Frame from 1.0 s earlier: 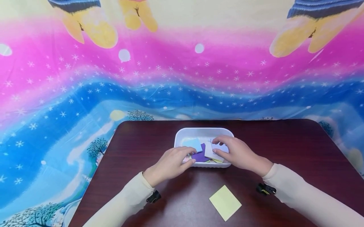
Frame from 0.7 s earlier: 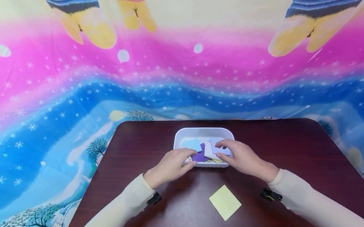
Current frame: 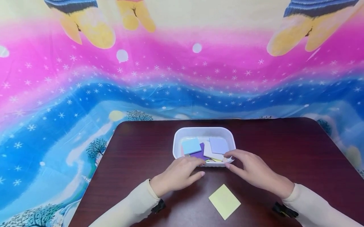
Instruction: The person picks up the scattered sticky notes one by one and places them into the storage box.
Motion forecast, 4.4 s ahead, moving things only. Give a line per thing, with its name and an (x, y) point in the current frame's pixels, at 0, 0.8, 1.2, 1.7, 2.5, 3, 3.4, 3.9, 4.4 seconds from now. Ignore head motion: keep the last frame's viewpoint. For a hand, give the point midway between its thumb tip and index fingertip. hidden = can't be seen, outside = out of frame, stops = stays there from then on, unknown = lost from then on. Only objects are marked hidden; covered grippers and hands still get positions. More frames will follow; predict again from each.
yellow sticky note pad: (225, 202) (225, 202) (225, 202) (226, 202) (220, 207) (221, 203) (219, 195) (216, 185) (210, 175)
left hand: (207, 170) (222, 193) (230, 200) (227, 204) (224, 203) (226, 194) (223, 187) (220, 178) (213, 168)
right hand: (227, 162) (233, 172) stops

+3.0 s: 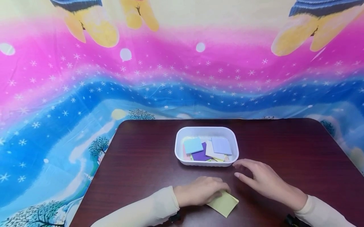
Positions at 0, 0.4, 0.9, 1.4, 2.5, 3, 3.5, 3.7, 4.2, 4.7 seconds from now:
yellow sticky note pad: (223, 203) (221, 194) (218, 185) (213, 175) (200, 155) (196, 148) (194, 144) (193, 144) (193, 145) hidden
left hand: (228, 194) (225, 187) (222, 178) (215, 167) (200, 149) (195, 141) (193, 137) stops
right hand: (237, 170) (236, 166) (236, 163) (234, 158) (227, 149) (224, 146) (219, 144) stops

